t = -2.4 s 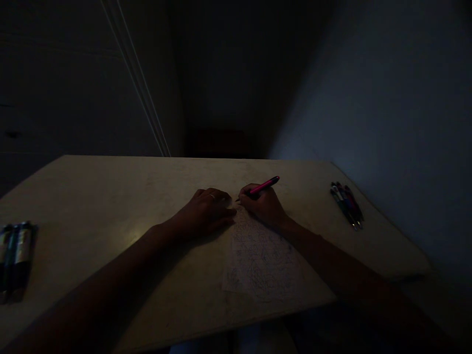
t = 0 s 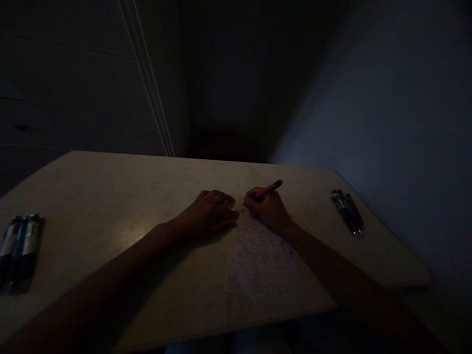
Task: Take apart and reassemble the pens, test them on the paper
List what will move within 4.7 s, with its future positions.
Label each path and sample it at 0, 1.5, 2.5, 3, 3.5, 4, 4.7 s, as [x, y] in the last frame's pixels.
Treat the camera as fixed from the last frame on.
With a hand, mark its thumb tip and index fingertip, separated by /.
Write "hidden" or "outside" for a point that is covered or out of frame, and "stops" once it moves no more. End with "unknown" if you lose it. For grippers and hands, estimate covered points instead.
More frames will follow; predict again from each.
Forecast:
pink pen: [264, 192] [267, 189] [266, 190] [265, 189] [265, 190] [271, 186] [274, 186]
left hand: [234, 223]/[238, 216] [233, 223]/[237, 217] [232, 223]/[237, 216] [233, 223]/[237, 216] [233, 223]/[237, 216] [232, 223]/[236, 216] [215, 178]/[189, 202]
right hand: [245, 201]/[245, 203] [249, 197]/[248, 201] [247, 199]/[247, 201] [247, 199]/[247, 201] [247, 199]/[247, 201] [251, 192]/[252, 196] [253, 187]/[252, 186]

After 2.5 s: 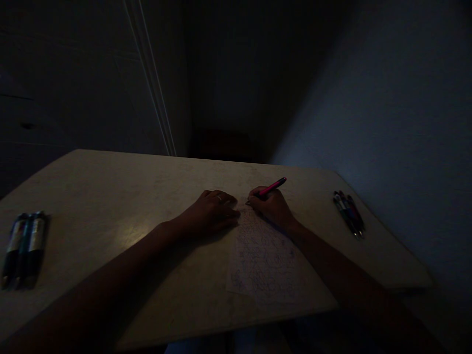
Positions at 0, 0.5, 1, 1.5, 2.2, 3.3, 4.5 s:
pink pen: [268, 190] [268, 189] [268, 190] [273, 186] [276, 186] [277, 184] [280, 185]
left hand: [235, 222]/[239, 216] [236, 222]/[239, 216] [235, 222]/[239, 216] [235, 222]/[239, 216] [218, 177]/[193, 200] [201, 168]/[200, 187] [237, 215]/[236, 204]
right hand: [249, 199]/[249, 200] [249, 199]/[249, 200] [249, 199]/[249, 201] [254, 192]/[254, 196] [256, 187]/[254, 186] [277, 170]/[260, 176] [307, 160]/[269, 166]

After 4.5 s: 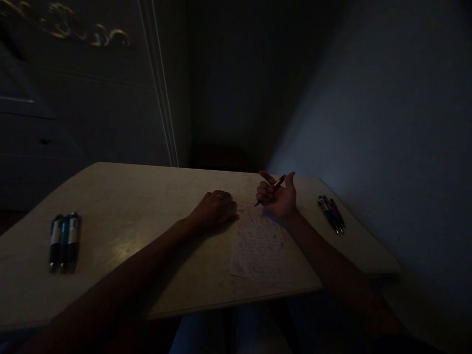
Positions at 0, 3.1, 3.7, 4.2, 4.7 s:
pink pen: [271, 189] [336, 210] [332, 207] [334, 212] [334, 212]
left hand: [236, 216]/[236, 207] [232, 203]/[228, 203] [231, 200]/[227, 202] [230, 200]/[226, 201] [207, 204]/[207, 204]
right hand: [290, 169]/[261, 174] [336, 211]/[333, 216] [334, 204]/[328, 202] [339, 206]/[335, 198] [347, 217]/[342, 214]

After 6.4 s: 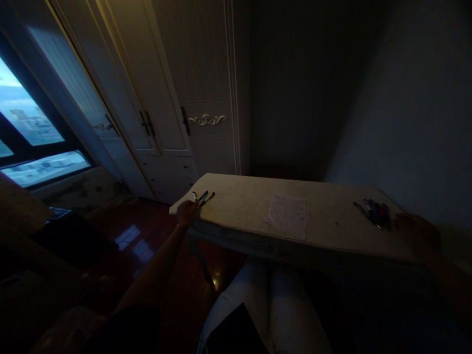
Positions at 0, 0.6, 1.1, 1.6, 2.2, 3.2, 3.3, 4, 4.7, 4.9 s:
teal green pen: [201, 199] [213, 186] [275, 196] [280, 191] [277, 188] [287, 185] [288, 186] [287, 189] stops
left hand: [198, 202]/[197, 207] [211, 188]/[209, 190] [266, 181]/[265, 183] [269, 176]/[268, 178] [274, 178]/[274, 183] [279, 186]/[278, 186] [280, 190]/[279, 189] [286, 198]/[289, 187] stops
right hand: [394, 220]/[393, 220] [394, 219]/[395, 219] [350, 210]/[351, 208] [287, 200]/[285, 197] [282, 198]/[280, 199] [296, 182]/[296, 183] [298, 181]/[298, 181] [288, 189]/[288, 180] stops

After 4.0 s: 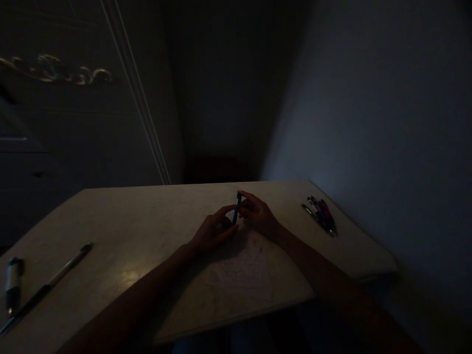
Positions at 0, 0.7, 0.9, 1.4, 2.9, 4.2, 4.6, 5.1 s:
teal green pen: [237, 208] [235, 211] [235, 211] [237, 213] [238, 217] [236, 213] [227, 204] [225, 206]
left hand: [238, 228]/[239, 207] [237, 228]/[237, 205] [237, 230]/[238, 205] [239, 232]/[238, 204] [238, 232]/[238, 206] [238, 230]/[237, 205] [233, 215]/[234, 204] [227, 208]/[223, 201]
right hand: [239, 211]/[237, 192] [237, 212]/[236, 194] [238, 212]/[236, 195] [239, 215]/[236, 196] [239, 218]/[238, 204] [239, 213]/[237, 198] [241, 212]/[237, 201] [244, 207]/[242, 213]

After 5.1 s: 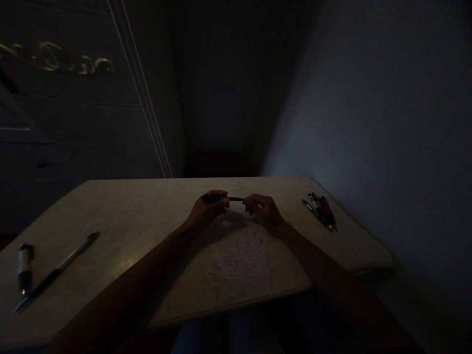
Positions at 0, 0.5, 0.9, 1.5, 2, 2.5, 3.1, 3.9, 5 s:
left hand: [229, 201]/[225, 195] [223, 196]/[218, 203] [221, 194]/[215, 208] [224, 201]/[224, 198] [224, 202]/[223, 207] [219, 193]/[221, 200] [217, 193]/[218, 199] [216, 193]/[216, 199] [222, 202]/[222, 197]
right hand: [246, 200]/[243, 206] [250, 193]/[250, 202] [250, 197]/[250, 205] [253, 191]/[251, 202] [254, 192]/[255, 205] [248, 200]/[246, 192] [245, 202]/[245, 197] [254, 197]/[253, 196] [244, 208]/[238, 199]

